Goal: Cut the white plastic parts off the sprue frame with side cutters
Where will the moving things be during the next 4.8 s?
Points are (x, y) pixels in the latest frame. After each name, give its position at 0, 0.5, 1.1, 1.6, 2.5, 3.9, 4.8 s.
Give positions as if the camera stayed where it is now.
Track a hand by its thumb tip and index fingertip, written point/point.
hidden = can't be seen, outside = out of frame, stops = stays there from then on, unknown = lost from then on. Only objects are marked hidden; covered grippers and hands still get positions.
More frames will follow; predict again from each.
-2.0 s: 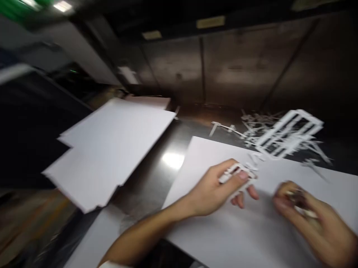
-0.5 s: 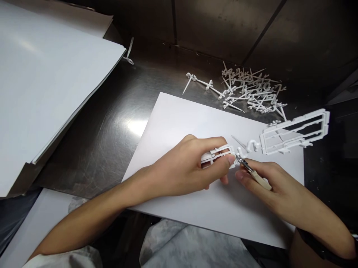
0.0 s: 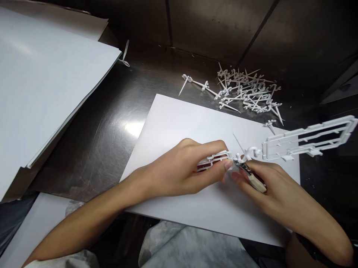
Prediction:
side cutters with beige handles: (250, 176) (242, 171) (223, 134) (253, 148) (281, 137) (247, 165) (249, 173)
white rectangular plastic part: (215, 160) (214, 153) (183, 150) (168, 159) hidden hidden hidden
white rectangular plastic part: (309, 140) (250, 124) (233, 146) (220, 164) (206, 144) (207, 145) (210, 152)
white S-shaped plastic sprue: (248, 153) (230, 136) (221, 139) (252, 121) (213, 94) (251, 125) (245, 138)
left hand: (233, 166)/(229, 178) (226, 162)/(221, 172) (188, 155)/(183, 146) (235, 141)/(241, 133) (189, 107)/(230, 110) (228, 157)/(225, 160) (230, 164)/(227, 172)
right hand: (235, 175)/(243, 188) (234, 169)/(247, 183) (237, 134)/(227, 130) (229, 148)/(234, 164) (254, 139)/(243, 146) (231, 166)/(241, 177) (227, 175)/(241, 188)

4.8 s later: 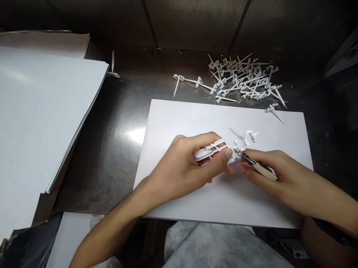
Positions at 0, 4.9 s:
left hand: (235, 160)/(234, 169) (96, 212)/(94, 211)

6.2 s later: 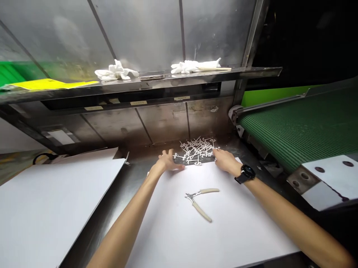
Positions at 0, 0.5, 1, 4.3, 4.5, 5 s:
left hand: (181, 164)/(173, 150) (194, 156)/(189, 145) (189, 161)/(179, 146) (180, 152)/(177, 138) (183, 159)/(176, 142) (193, 158)/(181, 136)
right hand: (215, 160)/(215, 155) (208, 149)/(212, 145) (206, 158)/(208, 150) (186, 149)/(187, 143) (188, 147)/(188, 142) (188, 146)/(189, 142)

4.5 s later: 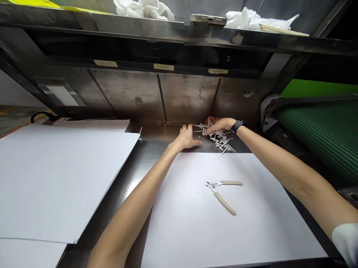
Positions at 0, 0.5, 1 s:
left hand: (202, 144)/(194, 123) (212, 144)/(201, 119) unknown

